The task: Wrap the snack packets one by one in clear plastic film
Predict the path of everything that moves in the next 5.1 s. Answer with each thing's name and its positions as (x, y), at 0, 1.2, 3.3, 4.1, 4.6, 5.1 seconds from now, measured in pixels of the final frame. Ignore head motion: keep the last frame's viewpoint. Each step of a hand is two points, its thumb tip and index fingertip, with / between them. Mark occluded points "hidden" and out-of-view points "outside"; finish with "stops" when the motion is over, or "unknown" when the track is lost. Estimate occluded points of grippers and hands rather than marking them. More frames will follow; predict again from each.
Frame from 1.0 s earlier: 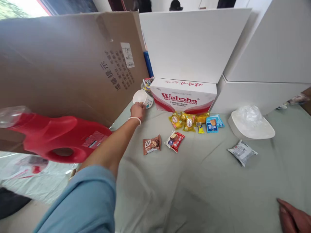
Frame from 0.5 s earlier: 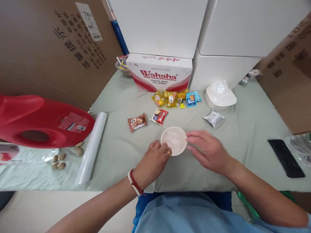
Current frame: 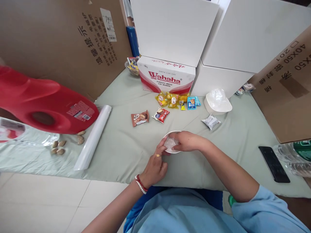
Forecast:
white paper bowl: (172, 142) (166, 136) hidden hidden hidden hidden
clear plastic tub: (133, 68) (133, 68) (133, 68) (130, 65) (128, 80) (149, 107)
bunch of assorted snack packets: (133, 63) (133, 63) (133, 63) (131, 60) (128, 73) (147, 98)
crumpled clear plastic film: (171, 142) (224, 101) hidden hidden hidden hidden
left hand: (163, 161)/(170, 147) (163, 150)/(167, 148) (139, 147)/(144, 144) (140, 77)/(138, 71) (132, 84)/(132, 85) (140, 111)/(138, 109)
right hand: (172, 149)/(168, 140) (226, 101)/(226, 99) (231, 150)/(226, 149) unknown

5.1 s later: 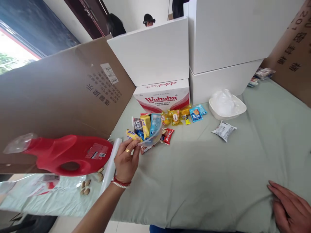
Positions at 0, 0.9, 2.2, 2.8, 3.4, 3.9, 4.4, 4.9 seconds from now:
clear plastic tub: (148, 135) (171, 159) (270, 66) stops
bunch of assorted snack packets: (145, 126) (180, 118) stops
yellow snack packet with black stripe: (145, 126) (186, 139) stops
clear plastic film sheet: hidden hidden hidden hidden (237, 99) (233, 101) (222, 136) (204, 193)
left hand: (140, 143)/(138, 140) (179, 162)/(180, 162) (177, 193)/(178, 188) (172, 201)/(177, 210) (171, 201)/(177, 210) (172, 201)/(178, 208) (171, 201)/(178, 207) (196, 191)/(195, 187)
right hand: (272, 202)/(266, 186) (264, 205)/(254, 191) (265, 117)/(263, 121) (247, 110)/(253, 115) (249, 98)/(247, 98) (238, 106)/(238, 103) unknown

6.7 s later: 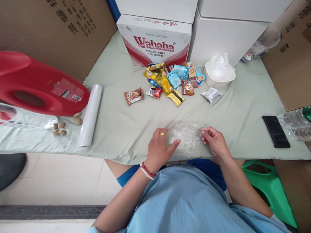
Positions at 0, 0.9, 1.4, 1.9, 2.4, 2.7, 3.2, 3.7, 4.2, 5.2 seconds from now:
yellow snack packet with black stripe: (176, 97) (176, 97) (176, 97) (176, 97) (176, 97) (176, 97) (176, 97) (176, 97) (176, 97) (184, 128)
clear plastic film sheet: (185, 137) (183, 138) (179, 139) (177, 143) (181, 141) (185, 142) (188, 141) (183, 136) (186, 132) (177, 133)
left hand: (174, 137)/(168, 132) (148, 135)/(148, 134) (159, 142)/(160, 138) (160, 141)/(161, 139) (158, 127)/(162, 121) (170, 137)/(169, 139) (171, 141)/(171, 128) (168, 130)/(167, 123) (168, 129)/(163, 116) (169, 131)/(164, 116)
right hand: (200, 131)/(200, 131) (214, 134)/(213, 129) (188, 146)/(187, 146) (187, 135)/(189, 137) (191, 121)/(193, 124) (196, 118)/(198, 120) (192, 114)/(195, 113) (194, 122)/(190, 116) (212, 133)/(212, 124) (179, 133)/(180, 127)

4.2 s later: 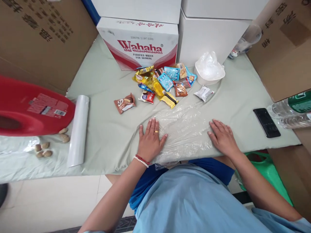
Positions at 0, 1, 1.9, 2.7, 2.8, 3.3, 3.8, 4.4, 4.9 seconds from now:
yellow snack packet with black stripe: (169, 100) (181, 131) (176, 133) (176, 133) (176, 133) (176, 133) (176, 133) (176, 133) hidden
brown snack packet with black stripe: (180, 89) (180, 89) hidden (216, 119) (216, 119) (187, 132) (178, 133) (178, 133) (180, 132)
clear plastic film sheet: (184, 134) (175, 136) (183, 137) (179, 135) (180, 135) (179, 137) (177, 139) (176, 138) (179, 136)
left hand: (165, 134)/(158, 121) (167, 135)/(160, 121) (166, 134)/(160, 121) (166, 133)/(161, 120) (166, 134)/(161, 120) (165, 133)/(161, 120) (165, 133)/(161, 121) (164, 133)/(160, 121) (162, 166)/(166, 162)
right hand: (209, 131)/(208, 122) (178, 137)/(177, 131) unknown

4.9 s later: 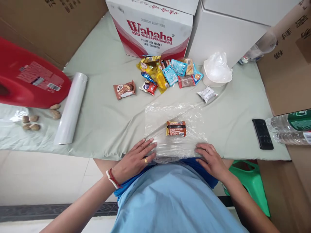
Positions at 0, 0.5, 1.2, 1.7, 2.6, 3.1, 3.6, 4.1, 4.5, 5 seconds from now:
brown snack packet with black stripe: (176, 129) (176, 129) (178, 127) (175, 127) (169, 127) (171, 126) (171, 128) (175, 127) (174, 125) (172, 122)
clear plastic film sheet: (175, 133) (183, 125) (182, 122) (180, 124) (177, 129) (174, 129) (178, 129) (182, 128) (180, 126) (178, 124)
left hand: (152, 159)/(157, 155) (149, 140)/(151, 141) (166, 136)/(173, 129) (174, 131)/(175, 124) (169, 127)/(164, 131) (147, 116)/(144, 113) (163, 124)/(160, 126) (168, 130)/(175, 121) (171, 125)/(169, 119) (172, 126)/(166, 118)
right hand: (197, 158)/(194, 152) (204, 137)/(200, 139) (188, 109)/(185, 107) (176, 110)/(172, 110) (174, 133)/(168, 123) (168, 138)/(162, 128) (169, 135)/(165, 126) (184, 129)/(180, 124) (185, 126)/(186, 124) (185, 129)/(180, 127)

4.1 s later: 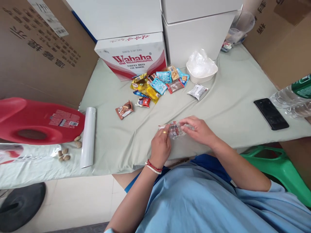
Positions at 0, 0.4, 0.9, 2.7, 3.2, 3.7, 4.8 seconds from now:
brown snack packet with black stripe: (172, 130) (173, 129) (170, 127) hidden hidden hidden (219, 49)
clear plastic film sheet: (173, 130) (175, 129) (172, 127) hidden hidden hidden (219, 48)
clear plastic film sheet: hidden hidden hidden hidden hidden (213, 39) (173, 138)
left hand: (167, 134)/(171, 125) (169, 129)/(166, 125) (171, 130)/(164, 125) unknown
right hand: (180, 130)/(176, 126) (184, 127)/(185, 125) (183, 130)/(179, 129) unknown

